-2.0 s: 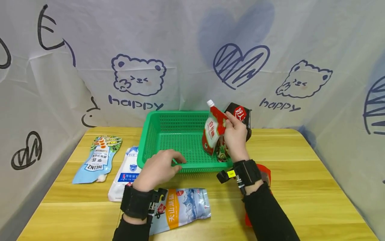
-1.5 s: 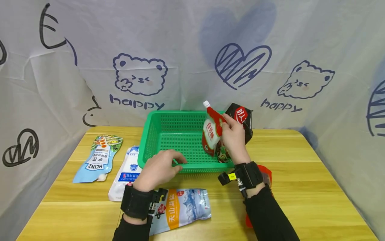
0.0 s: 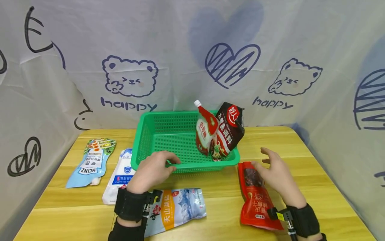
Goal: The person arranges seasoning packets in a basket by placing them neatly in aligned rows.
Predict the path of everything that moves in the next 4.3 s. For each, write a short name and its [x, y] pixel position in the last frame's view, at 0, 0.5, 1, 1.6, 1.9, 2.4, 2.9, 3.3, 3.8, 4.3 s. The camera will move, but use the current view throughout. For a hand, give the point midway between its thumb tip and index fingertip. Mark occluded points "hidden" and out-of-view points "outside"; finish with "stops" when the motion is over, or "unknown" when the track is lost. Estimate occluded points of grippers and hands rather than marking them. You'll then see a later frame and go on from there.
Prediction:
red dried chili packet: [257, 195] [257, 196] [256, 195] [257, 181] [258, 173] [239, 160] [206, 156] [199, 155] [198, 155] [194, 159]
left hand: [178, 164] [178, 164] [178, 164] [178, 165] [178, 165] [178, 164] [177, 165] [179, 160] [185, 148] [189, 150]
right hand: [252, 152] [251, 165] [250, 163] [258, 154] [262, 146] [245, 133] [213, 130] [205, 132] [202, 133] [197, 135]

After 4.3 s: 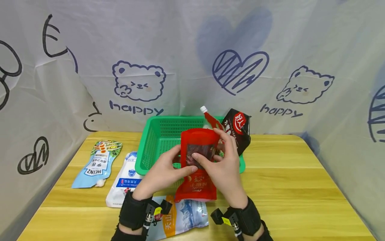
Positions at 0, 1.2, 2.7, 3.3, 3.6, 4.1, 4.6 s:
red dried chili packet: [198, 165] [190, 148] [189, 159] [192, 149] [193, 149] [197, 158] [197, 149]
left hand: [194, 155] [183, 142] [169, 139] [162, 137] [166, 140] [177, 153] [174, 149]
right hand: [202, 141] [198, 147] [204, 153] [215, 142] [216, 144] [217, 144] [220, 140]

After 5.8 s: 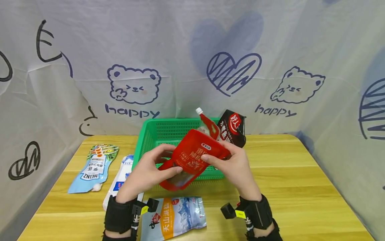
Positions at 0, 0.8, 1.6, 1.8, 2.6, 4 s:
red dried chili packet: [191, 159] [192, 156] [199, 141] [197, 138] [192, 141] [194, 142]
left hand: [181, 157] [182, 152] [168, 145] [168, 150] [177, 171] [178, 172]
right hand: [205, 147] [205, 146] [207, 139] [201, 137] [192, 141] [199, 157]

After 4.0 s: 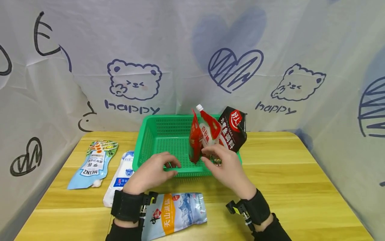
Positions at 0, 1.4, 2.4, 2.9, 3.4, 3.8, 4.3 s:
light blue and orange salt packet: [174, 214] [174, 214] [174, 214] [175, 214] [176, 207] [175, 203] [175, 193]
left hand: [178, 168] [176, 173] [186, 205] [186, 207] [186, 205] [184, 201] [185, 190]
right hand: [200, 154] [200, 168] [200, 168] unknown

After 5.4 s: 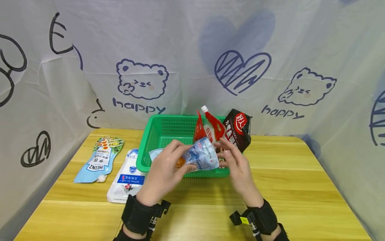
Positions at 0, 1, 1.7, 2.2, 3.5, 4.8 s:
light blue and orange salt packet: [185, 157] [192, 164] [200, 152] [200, 150] [199, 154] [199, 164]
left hand: [194, 155] [200, 163] [183, 140] [179, 141] [180, 144] [188, 152]
right hand: [219, 144] [211, 153] [222, 148] [224, 147] [220, 148] [209, 163]

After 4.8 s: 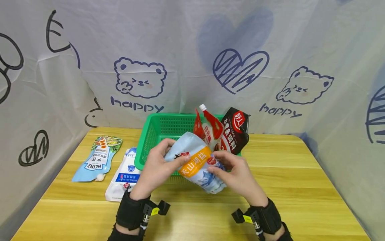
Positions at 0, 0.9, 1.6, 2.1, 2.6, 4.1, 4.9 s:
light blue and orange salt packet: [197, 163] [200, 150] [202, 149] [208, 163] [210, 176] [182, 125] [183, 137]
left hand: [186, 150] [194, 148] [195, 152] [198, 163] [200, 176] [173, 159] [175, 165]
right hand: [207, 161] [211, 154] [215, 150] [231, 141] [219, 159] [185, 109] [180, 122]

